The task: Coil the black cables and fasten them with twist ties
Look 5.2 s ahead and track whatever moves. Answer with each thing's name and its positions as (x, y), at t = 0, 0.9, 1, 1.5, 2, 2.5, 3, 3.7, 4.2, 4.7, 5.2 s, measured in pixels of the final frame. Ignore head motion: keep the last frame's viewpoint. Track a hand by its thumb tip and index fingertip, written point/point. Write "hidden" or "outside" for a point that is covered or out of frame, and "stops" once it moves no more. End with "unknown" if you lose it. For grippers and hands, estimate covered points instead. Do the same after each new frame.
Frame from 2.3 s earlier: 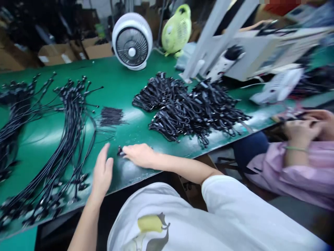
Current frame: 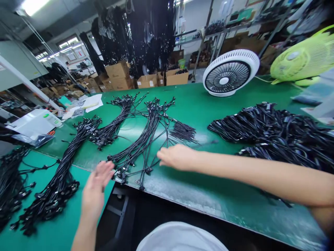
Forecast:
black cable: (152, 164) (150, 152) (152, 156) (151, 158) (164, 176) (167, 173) (173, 185) (172, 189) (172, 192) (165, 168) (175, 167)
left hand: (100, 173)/(104, 164) (123, 161)/(129, 155) (125, 159)/(133, 158) (125, 166)/(132, 164) (168, 178)/(170, 181) (165, 175)/(166, 192) (184, 205)/(181, 212) (175, 193)/(176, 209) (174, 197)/(172, 199) (165, 173)/(165, 180) (178, 173)/(177, 169)
right hand: (161, 160)/(164, 156) (200, 157)/(192, 155) (200, 157)/(191, 155) (205, 150)/(199, 149) (169, 178)/(172, 181) (173, 160)/(169, 170) (175, 166)/(165, 183) (178, 198)/(173, 192) (174, 198)/(178, 195) (184, 150)/(183, 151) (179, 176)/(176, 177)

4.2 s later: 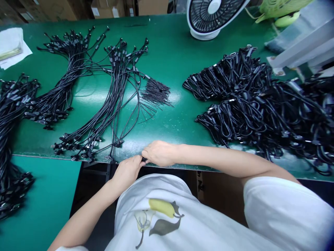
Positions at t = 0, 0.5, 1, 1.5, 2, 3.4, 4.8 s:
black cable: (144, 159) (134, 141) (145, 137) (154, 143) (162, 149) (147, 145) hidden
left hand: (145, 164)/(143, 166) (133, 147)/(135, 152) (147, 145)/(148, 139) (146, 158)/(144, 167) (155, 171)/(147, 170) (154, 153)/(152, 140) (112, 135)/(116, 137)
right hand: (145, 165)/(149, 159) (156, 114)/(155, 115) (150, 145)/(147, 146) (143, 166)/(144, 162) (143, 174)/(150, 165) (152, 144)/(152, 150) (252, 101)/(250, 89)

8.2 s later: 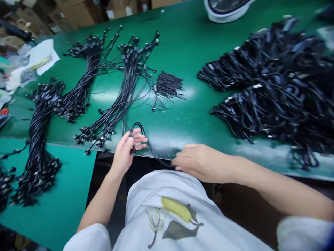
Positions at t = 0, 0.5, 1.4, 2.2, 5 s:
black cable: (147, 140) (160, 141) (169, 145) (174, 158) hidden
left hand: (134, 137)/(138, 132) (153, 142)/(162, 151) (170, 159)/(168, 167) (174, 158)/(170, 168) unknown
right hand: (176, 165)/(174, 168) (167, 127)/(166, 139) (170, 124)/(159, 140) (167, 129)/(162, 142) unknown

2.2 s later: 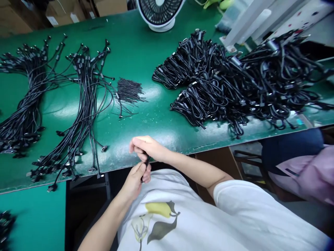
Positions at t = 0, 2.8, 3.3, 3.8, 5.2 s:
black cable: (146, 162) hidden (135, 136) (145, 142) (135, 141)

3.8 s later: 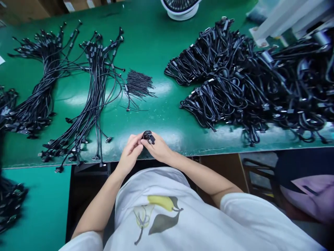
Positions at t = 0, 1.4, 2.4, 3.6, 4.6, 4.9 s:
black cable: (149, 137) (138, 136) hidden hidden hidden hidden
black cable: hidden hidden hidden outside (102, 135) (126, 145)
left hand: (141, 144)/(145, 135) (140, 135)/(139, 134) (84, 125)/(78, 116) outside (27, 171)/(34, 153) (116, 153)/(125, 159)
right hand: (140, 140)/(139, 141) (142, 145)/(144, 136) (234, 83)/(243, 70) (28, 22)/(41, 33) (125, 110)/(121, 112) (142, 132)/(145, 131)

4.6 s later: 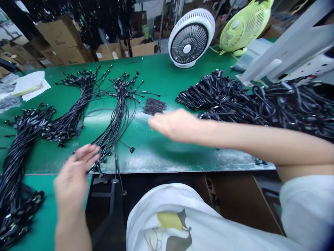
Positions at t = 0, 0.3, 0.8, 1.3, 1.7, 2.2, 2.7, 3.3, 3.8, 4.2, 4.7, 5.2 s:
black cable: (139, 141) (157, 151) (140, 138) (162, 149) (165, 155) (169, 168) hidden hidden (144, 148) (144, 149) (150, 149) (162, 151)
black twist tie: hidden hidden hidden hidden hidden hidden hidden hidden hidden hidden (168, 115) (155, 155)
left hand: (88, 162)/(93, 149) (151, 156)/(156, 164) (124, 144)/(129, 140) (159, 151)/(161, 155) (160, 156)/(160, 171) (168, 159)/(171, 170) (163, 165)/(163, 174) (164, 164)/(163, 173) (147, 153)/(147, 159) (146, 154)/(146, 157) (152, 153)/(154, 155) (162, 157)/(163, 156)
right hand: (158, 123)/(153, 124) (169, 141)/(170, 141) (192, 134)/(186, 134) (164, 142)/(161, 136) (169, 138)/(163, 145) (162, 138)/(160, 144) (165, 166)/(166, 165) (163, 169)/(166, 162) (165, 119)/(163, 120) (171, 115)/(171, 115) (175, 118)/(174, 119) (166, 164)/(166, 166)

